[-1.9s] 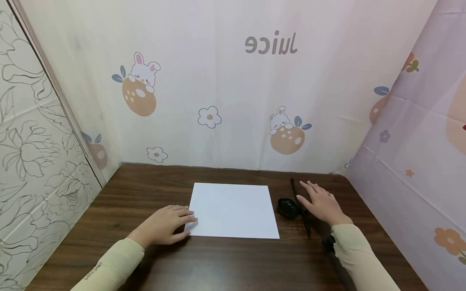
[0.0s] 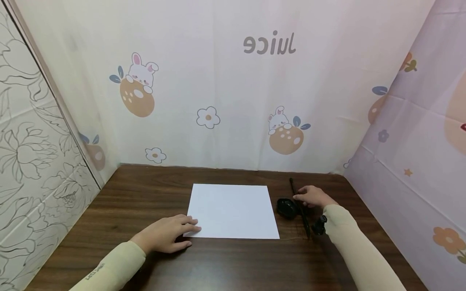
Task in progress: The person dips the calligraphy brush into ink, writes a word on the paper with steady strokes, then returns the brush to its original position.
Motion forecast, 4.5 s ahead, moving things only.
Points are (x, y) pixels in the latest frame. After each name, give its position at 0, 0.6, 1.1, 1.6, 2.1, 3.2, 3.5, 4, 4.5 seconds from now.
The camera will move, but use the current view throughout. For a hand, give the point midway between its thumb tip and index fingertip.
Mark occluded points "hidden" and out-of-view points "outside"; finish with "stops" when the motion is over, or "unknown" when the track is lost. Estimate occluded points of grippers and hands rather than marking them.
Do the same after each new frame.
black calligraphy brush: (300, 207) (299, 207) (300, 203) (302, 192) (303, 183) (304, 174) stops
right hand: (306, 196) (305, 197) (306, 194) (307, 182) (309, 175) (312, 166) (312, 167) stops

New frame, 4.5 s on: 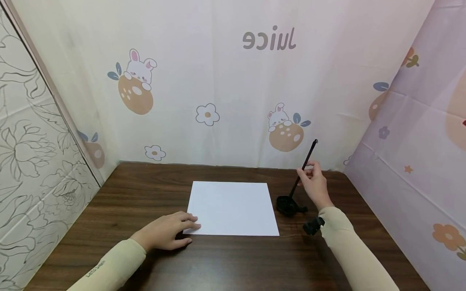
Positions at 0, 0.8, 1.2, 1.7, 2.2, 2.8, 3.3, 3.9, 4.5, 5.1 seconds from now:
black calligraphy brush: (302, 172) (306, 171) (312, 173) (318, 178) (321, 178) (323, 178) (326, 175) (325, 169) (314, 159) (295, 154)
right hand: (309, 167) (315, 165) (324, 166) (332, 170) (334, 172) (336, 171) (339, 169) (336, 163) (323, 155) (302, 152)

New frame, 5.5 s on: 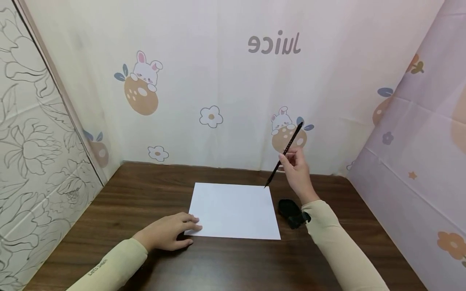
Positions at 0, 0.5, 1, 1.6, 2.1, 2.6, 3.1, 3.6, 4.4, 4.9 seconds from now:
black calligraphy brush: (284, 154) (263, 154) (247, 156) (224, 160) (212, 164) (209, 165) (206, 168) (204, 169) stops
right hand: (290, 155) (269, 155) (252, 156) (228, 162) (216, 165) (213, 166) (209, 169) (208, 171) stops

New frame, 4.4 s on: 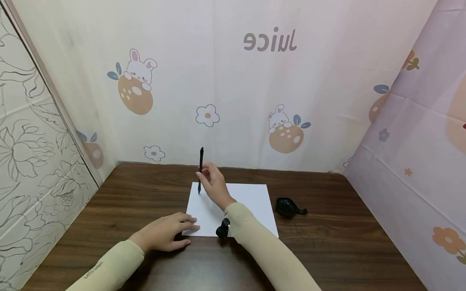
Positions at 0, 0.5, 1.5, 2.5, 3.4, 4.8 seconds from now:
black calligraphy brush: (200, 171) (200, 171) (200, 172) (199, 174) (205, 167) (211, 167)
right hand: (204, 172) (204, 172) (204, 173) (203, 174) (210, 167) (215, 167)

